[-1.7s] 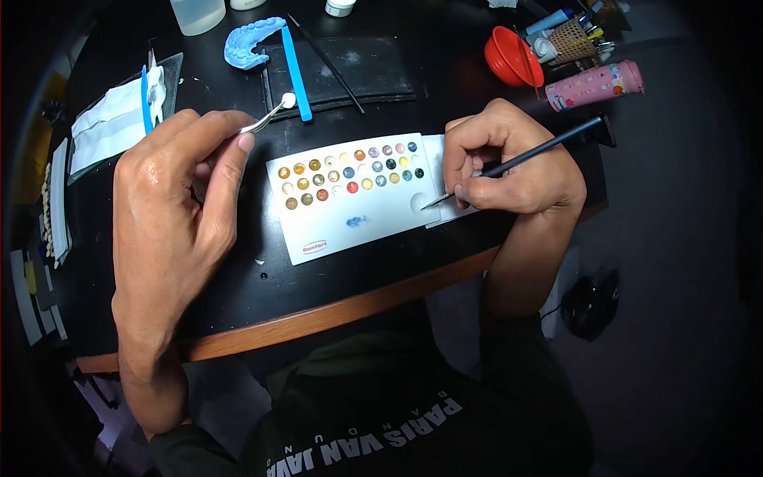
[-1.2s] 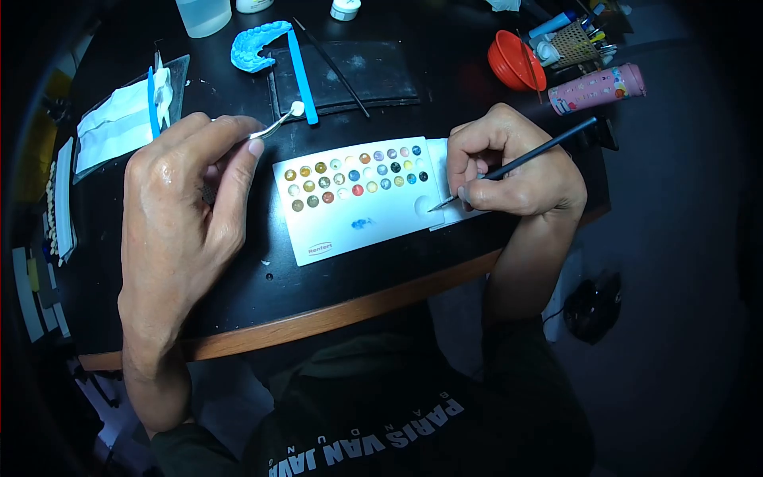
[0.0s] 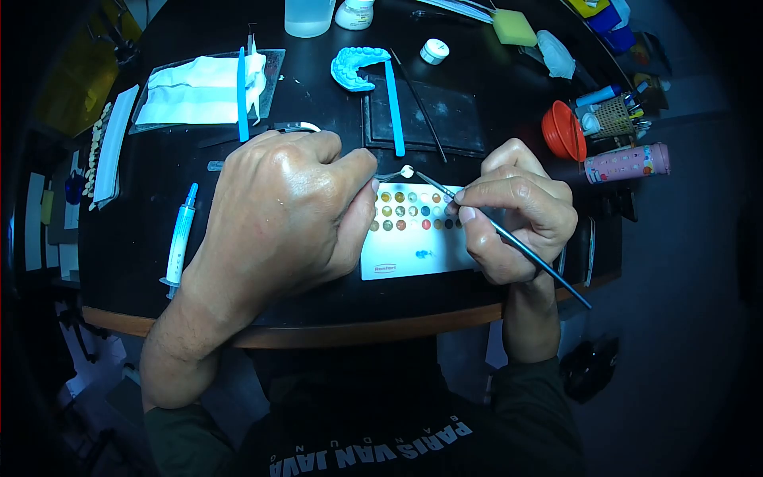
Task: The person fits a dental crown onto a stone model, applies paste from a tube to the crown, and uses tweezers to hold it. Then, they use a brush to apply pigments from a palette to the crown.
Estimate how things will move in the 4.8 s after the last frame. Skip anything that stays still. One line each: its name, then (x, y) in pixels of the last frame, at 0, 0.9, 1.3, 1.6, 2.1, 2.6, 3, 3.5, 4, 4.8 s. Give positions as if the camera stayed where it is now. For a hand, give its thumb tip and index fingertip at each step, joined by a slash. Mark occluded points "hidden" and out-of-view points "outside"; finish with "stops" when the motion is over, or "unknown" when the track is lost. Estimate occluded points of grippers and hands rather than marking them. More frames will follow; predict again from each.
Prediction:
thin dark-handled paintbrush: (505, 235) (506, 232) (516, 233) (520, 234) (518, 236) (506, 240) (499, 249) (558, 166) (547, 150) (525, 145)
curved metal tweezers: (379, 178) (379, 179) (379, 179) (380, 177) (379, 176) (378, 175) (378, 172) (356, 177) (362, 192) (366, 197)
small white dental crown: (407, 172) (408, 173) (407, 172) (410, 171) (411, 171) (409, 168) (410, 164) (425, 192) (430, 214) (430, 220)
left hand: (358, 186)/(348, 176) (353, 187)/(348, 177) (355, 187)/(350, 177) (357, 185)/(348, 179) (358, 182)/(347, 178) (358, 181)/(348, 177) (359, 179)/(348, 174) (356, 199)/(385, 178) (370, 220)/(374, 208) (372, 225)/(382, 208)
right hand: (470, 213)/(462, 200) (468, 213)/(463, 200) (476, 211)/(471, 201) (481, 215)/(475, 202) (480, 217)/(475, 202) (468, 220)/(464, 207) (462, 218)/(459, 208) (524, 165)/(514, 158) (483, 170)/(484, 173) (473, 159)/(471, 170)

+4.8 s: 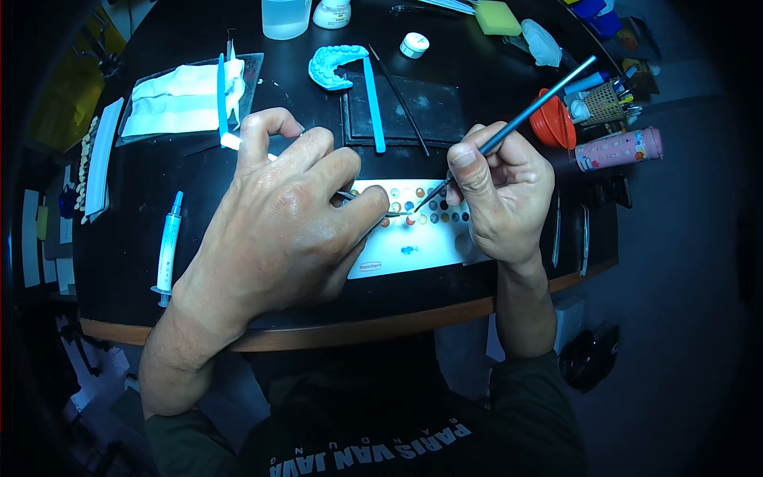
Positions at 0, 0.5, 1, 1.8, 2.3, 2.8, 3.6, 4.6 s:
thin dark-handled paintbrush: (504, 132) (498, 129) (559, 142) (546, 218) (546, 222) (504, 124) (472, 128) (478, 126)
curved metal tweezers: (345, 196) (347, 195) (339, 189) (331, 184) (331, 187) (345, 194) (294, 172) (293, 171)
left hand: (353, 224)/(361, 206) (351, 221)/(372, 201) (338, 215)/(376, 192) (346, 211)/(380, 189) (346, 216)/(379, 195) (346, 213)/(382, 191) (359, 213)/(374, 203) (365, 214)/(375, 206)
right hand: (449, 151)/(450, 162) (467, 127)/(459, 149) (535, 124)/(523, 146) (499, 218)/(498, 227) (505, 215)/(505, 225) (466, 120)/(462, 145) (439, 130)/(442, 158) (448, 123)/(448, 151)

